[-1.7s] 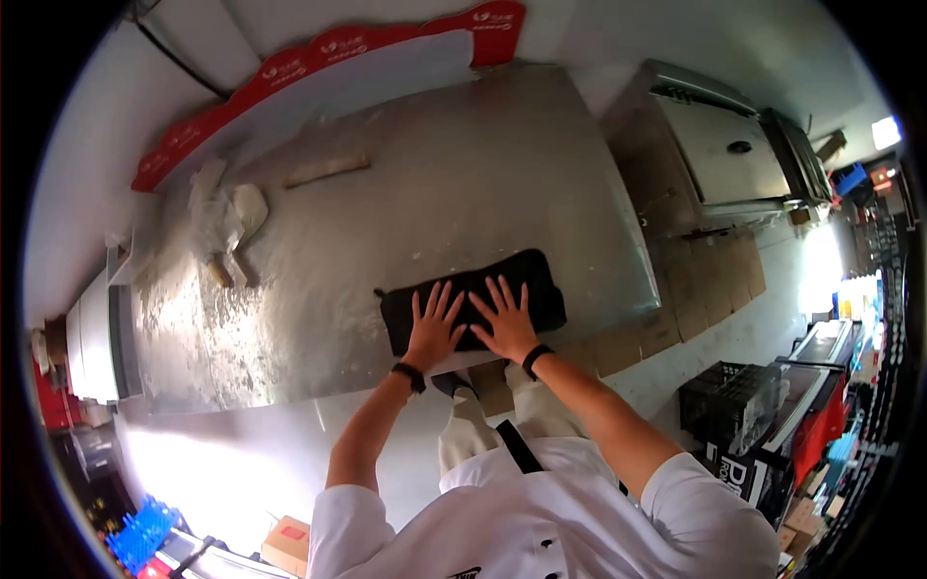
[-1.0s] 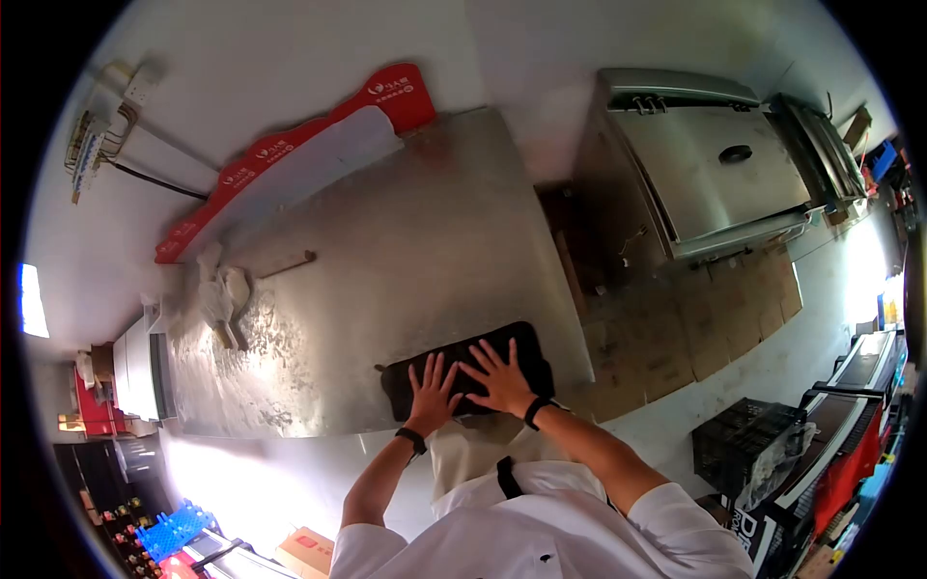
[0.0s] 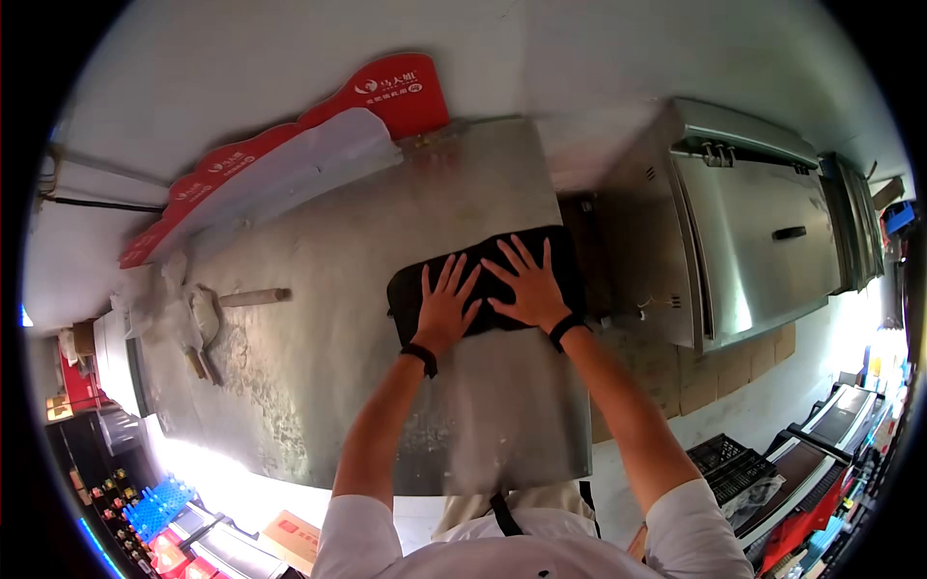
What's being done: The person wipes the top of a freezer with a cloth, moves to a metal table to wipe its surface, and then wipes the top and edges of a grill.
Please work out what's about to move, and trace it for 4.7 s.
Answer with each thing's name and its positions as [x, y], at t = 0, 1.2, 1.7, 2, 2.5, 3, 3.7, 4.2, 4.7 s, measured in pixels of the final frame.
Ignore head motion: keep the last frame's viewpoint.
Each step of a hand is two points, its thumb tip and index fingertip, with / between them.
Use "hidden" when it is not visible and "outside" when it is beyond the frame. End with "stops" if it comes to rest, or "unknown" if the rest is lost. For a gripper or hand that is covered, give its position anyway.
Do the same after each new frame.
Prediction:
black cloth: [485, 285] [478, 215] [482, 428] [489, 471] [452, 473] [331, 437] [266, 324] [256, 268] [258, 252]
wooden rolling pin: [253, 297] [253, 297] [253, 297] [253, 297] [253, 297] [253, 297] [250, 288] [244, 226] [247, 218]
left hand: [478, 298]/[478, 262] [472, 219]/[472, 189] [477, 435]/[471, 407] [487, 482]/[475, 457] unknown
right hand: [490, 297]/[485, 257] [482, 221]/[486, 186] [486, 442]/[482, 411] [492, 482]/[485, 456] [453, 479]/[447, 455] [334, 440]/[323, 415] [263, 326]/[260, 300] [255, 268]/[253, 244] [255, 253]/[253, 228]

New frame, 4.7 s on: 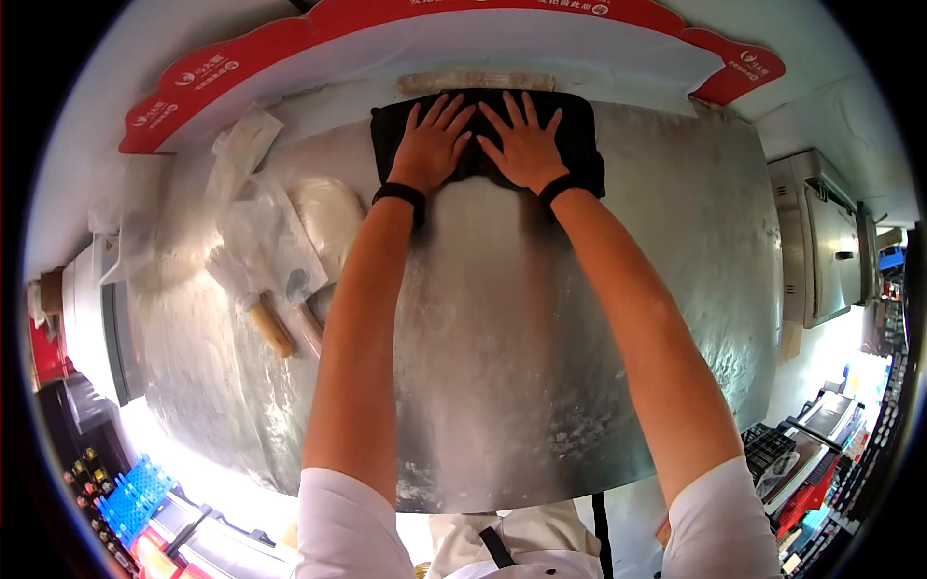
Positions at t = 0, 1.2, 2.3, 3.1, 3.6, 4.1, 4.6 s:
black cloth: [487, 139] [520, 460] [531, 150] [667, 148] [655, 250] [571, 418] [454, 477]
left hand: [468, 132]/[472, 103] [505, 482]/[505, 450] [510, 155]/[513, 117] [669, 151]/[665, 120] [654, 267]/[656, 227] [556, 446]/[568, 409] unknown
right hand: [478, 139]/[483, 102] [519, 479]/[515, 444] [532, 156]/[527, 118] [673, 146]/[672, 118] [661, 260]/[669, 223] [573, 428]/[585, 392] [449, 494]/[456, 455]

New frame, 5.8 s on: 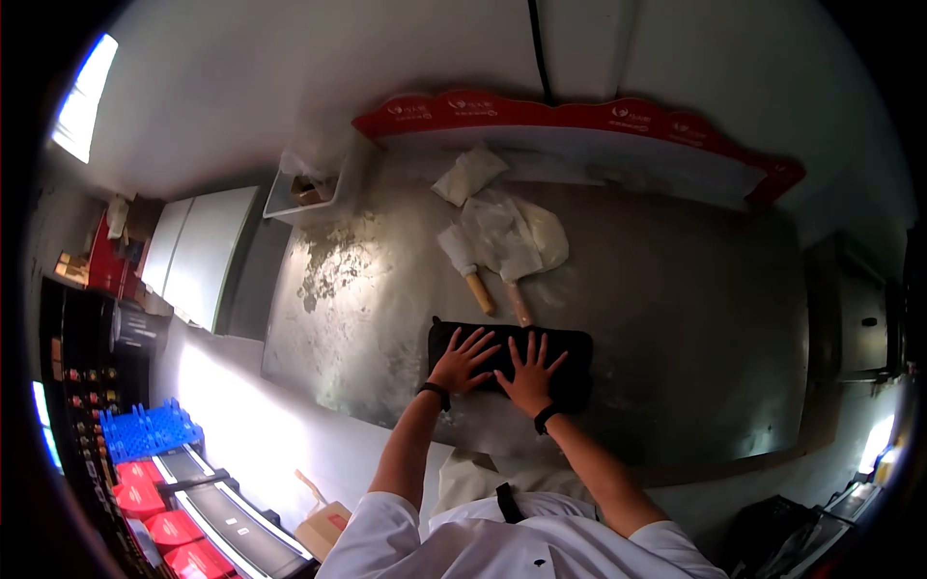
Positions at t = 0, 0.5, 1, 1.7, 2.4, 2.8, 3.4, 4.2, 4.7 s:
black cloth: [510, 363] [505, 327] [478, 385] [417, 334] [422, 281] [423, 316] [401, 376] [392, 240] [400, 210]
cleaver with pale wooden handle: [511, 284] [506, 260] stops
left hand: [492, 372]/[499, 341] [491, 337]/[502, 308] [466, 405]/[469, 372] [401, 338]/[403, 314] [414, 278]/[421, 257] [412, 322]/[417, 299] [383, 384]/[389, 360] [382, 237]/[383, 219] [389, 205]/[386, 190]
right hand: [496, 371]/[512, 336] [499, 335]/[518, 303] [468, 401]/[482, 368] [407, 341]/[416, 309] [428, 285]/[435, 257] [428, 321]/[433, 294] [400, 382]/[403, 352] [394, 240]/[391, 216] [402, 207]/[394, 187]

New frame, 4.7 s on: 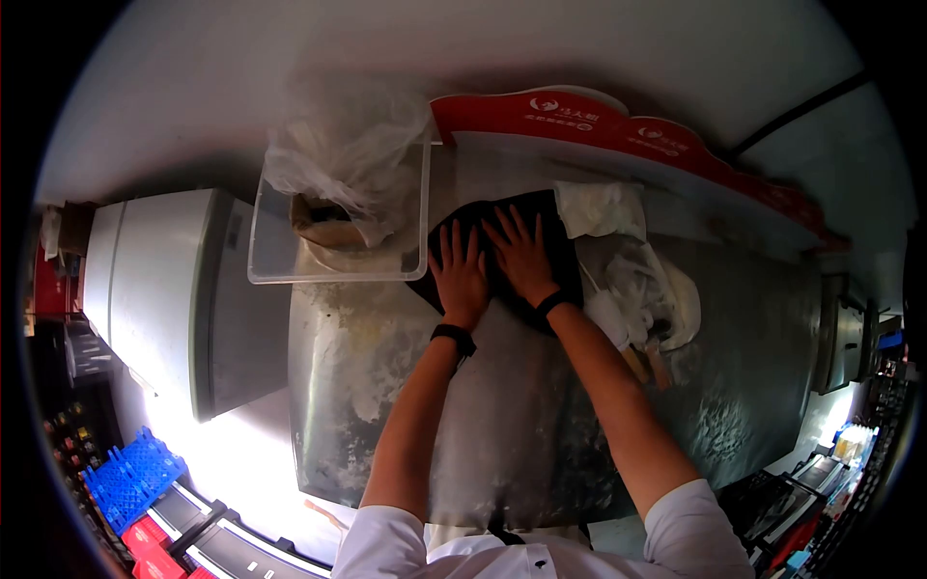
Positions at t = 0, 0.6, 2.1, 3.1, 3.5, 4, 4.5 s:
black cloth: [498, 258] [500, 243] [556, 486] [691, 464] [712, 399] [710, 375] [725, 453]
left hand: [483, 250]/[473, 223] [483, 236]/[473, 210] [537, 491]/[532, 467] [680, 465]/[688, 444] [704, 393]/[711, 372] [701, 374]/[706, 353] [710, 470]/[716, 449]
right hand: [494, 248]/[484, 216] [496, 236]/[488, 205] [550, 507]/[559, 484] [688, 478]/[703, 456] [711, 398]/[721, 375] [710, 379]/[717, 356] [724, 475]/[732, 454]

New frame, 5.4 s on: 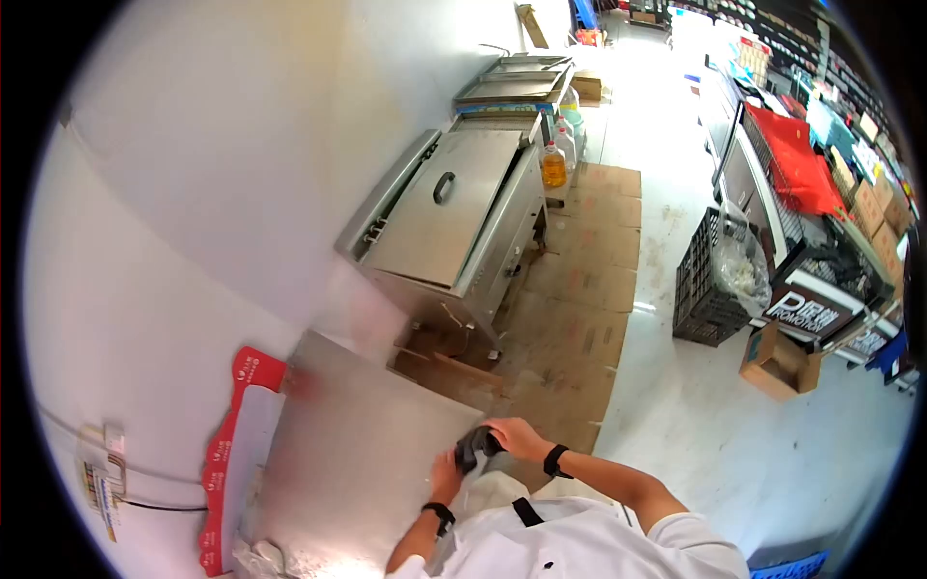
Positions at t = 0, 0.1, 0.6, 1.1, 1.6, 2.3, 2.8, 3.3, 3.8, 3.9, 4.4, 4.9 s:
black cloth: [477, 446] [489, 418] [503, 272] [481, 198] [443, 163] [451, 169] [406, 203] [425, 226] [430, 232] [432, 231] [395, 239] [432, 257]
left hand: [458, 461]/[452, 442] [465, 435]/[461, 415] [457, 294]/[457, 282] [460, 215]/[457, 214] [423, 187]/[421, 189] [439, 184]/[414, 179] [422, 228]/[415, 219] [428, 235]/[408, 228] [441, 241]/[423, 242] [441, 236]/[423, 237] [398, 247]/[384, 245] [438, 262]/[422, 264]
right hand: [491, 432]/[481, 423] [509, 402]/[499, 392] [521, 249]/[514, 244] [485, 173]/[493, 182] [447, 141]/[451, 145] [453, 163]/[439, 170] [433, 196]/[424, 202] [431, 223]/[413, 215] [439, 236]/[422, 232] [439, 234]/[424, 231] [396, 243]/[385, 241] [439, 262]/[424, 260]

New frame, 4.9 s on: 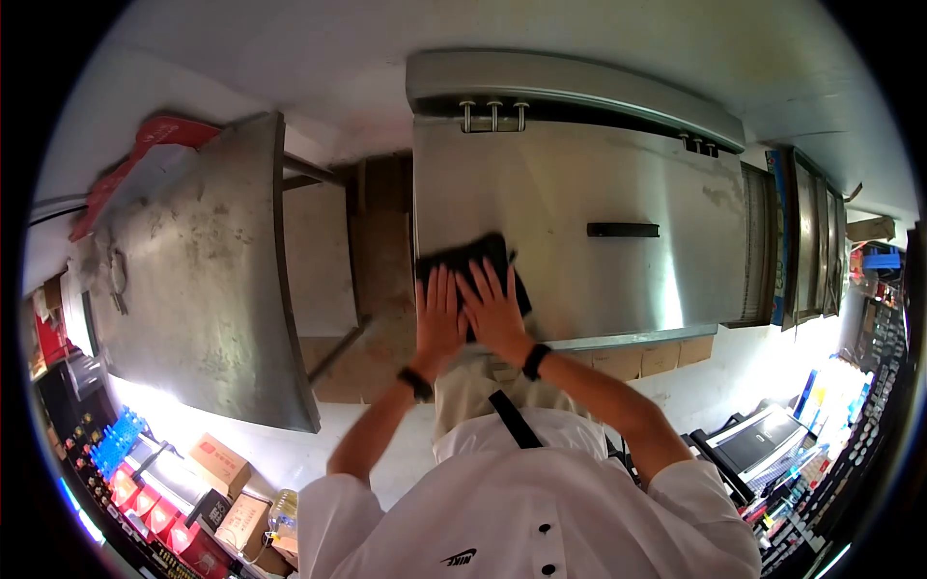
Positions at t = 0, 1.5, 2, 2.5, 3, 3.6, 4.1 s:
black cloth: [471, 281] [574, 300] [720, 293] [581, 308] [536, 164] [573, 288] [704, 290]
left hand: [463, 302]/[452, 267] [574, 322]/[561, 288] [716, 307]/[720, 277] [575, 334]/[566, 301] [530, 173]/[519, 138] [565, 314]/[560, 280] [637, 234]/[631, 215]
right hand: [464, 301]/[460, 269] [576, 325]/[577, 295] [716, 304]/[722, 281] [575, 333]/[574, 302] [530, 167]/[527, 136] [570, 315]/[570, 284] [707, 298]/[717, 277]

